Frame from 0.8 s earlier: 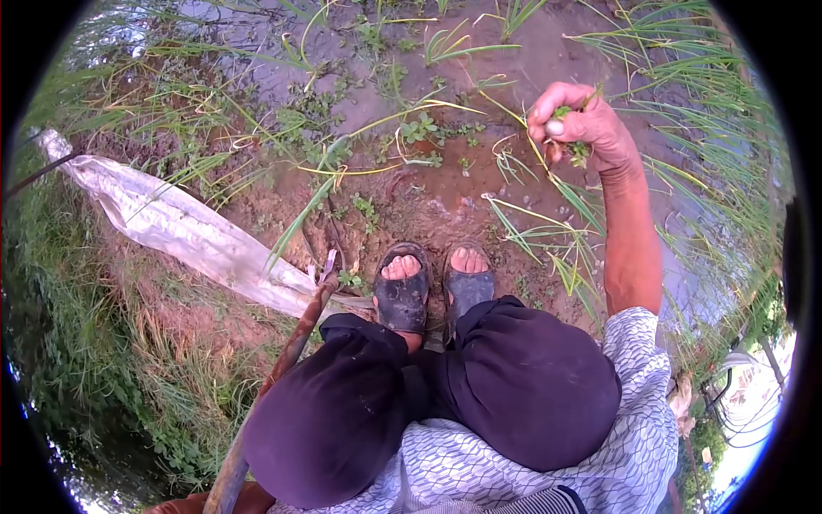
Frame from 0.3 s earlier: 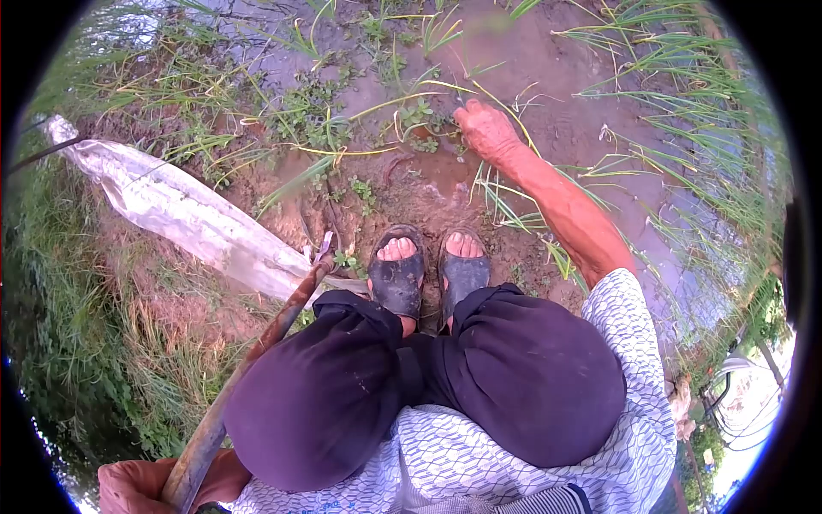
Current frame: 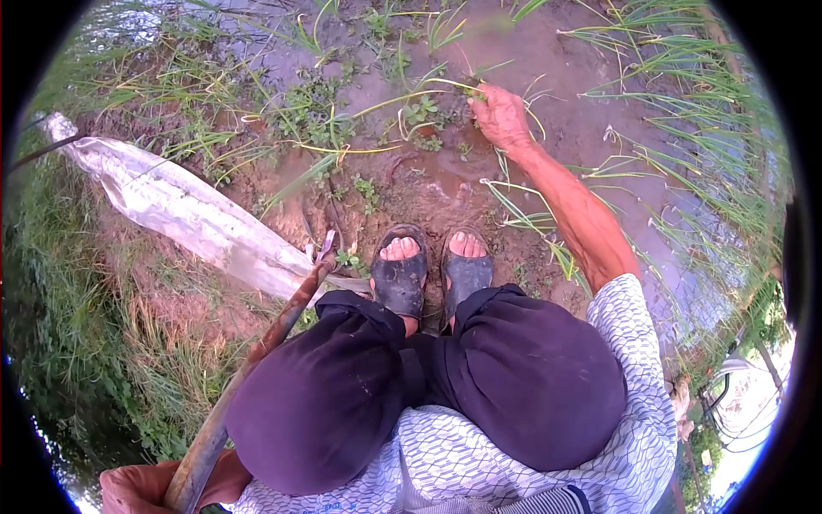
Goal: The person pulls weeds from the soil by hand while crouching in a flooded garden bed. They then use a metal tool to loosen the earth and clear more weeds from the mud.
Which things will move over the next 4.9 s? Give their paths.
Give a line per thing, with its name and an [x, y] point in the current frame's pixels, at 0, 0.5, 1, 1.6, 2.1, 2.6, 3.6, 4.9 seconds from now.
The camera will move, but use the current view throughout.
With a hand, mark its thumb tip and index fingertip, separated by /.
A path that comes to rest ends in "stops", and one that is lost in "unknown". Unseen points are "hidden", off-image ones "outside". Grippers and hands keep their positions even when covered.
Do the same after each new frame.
bunch of green weeds: [478, 99] [461, 110] [457, 99] [439, 119] [434, 121] [463, 106] [430, 115] [457, 103]
right hand: [475, 102]/[473, 94] [461, 113]/[457, 101] [455, 93]/[451, 79] [434, 124]/[430, 103] [430, 131]/[434, 110] [446, 116]/[447, 112] [424, 125]/[423, 110] [440, 108]/[440, 99]

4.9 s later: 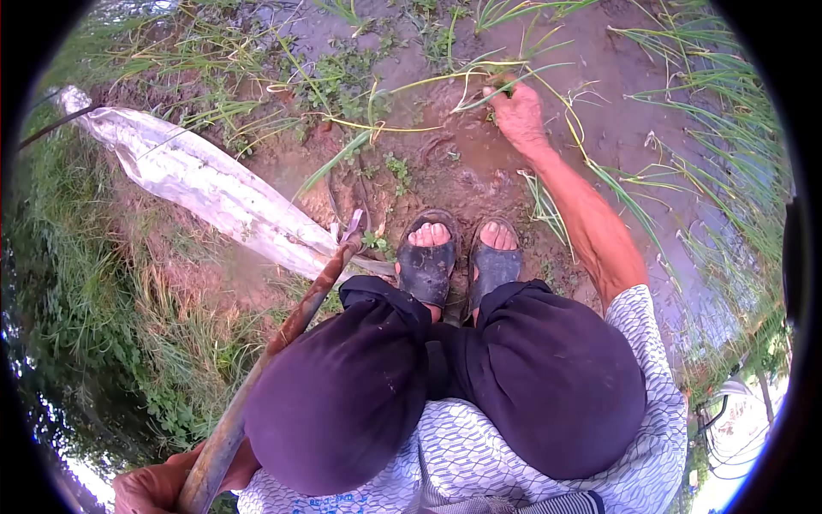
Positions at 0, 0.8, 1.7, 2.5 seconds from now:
bunch of green weeds: [502, 89] [453, 59] [444, 41] [416, 1]
long rusty metal digging tool: [268, 356] [260, 359] [255, 351] [244, 349]
right hand: [484, 92]/[484, 82] [444, 73]/[458, 70] [441, 48]/[434, 38] [412, 7]/[414, 8]

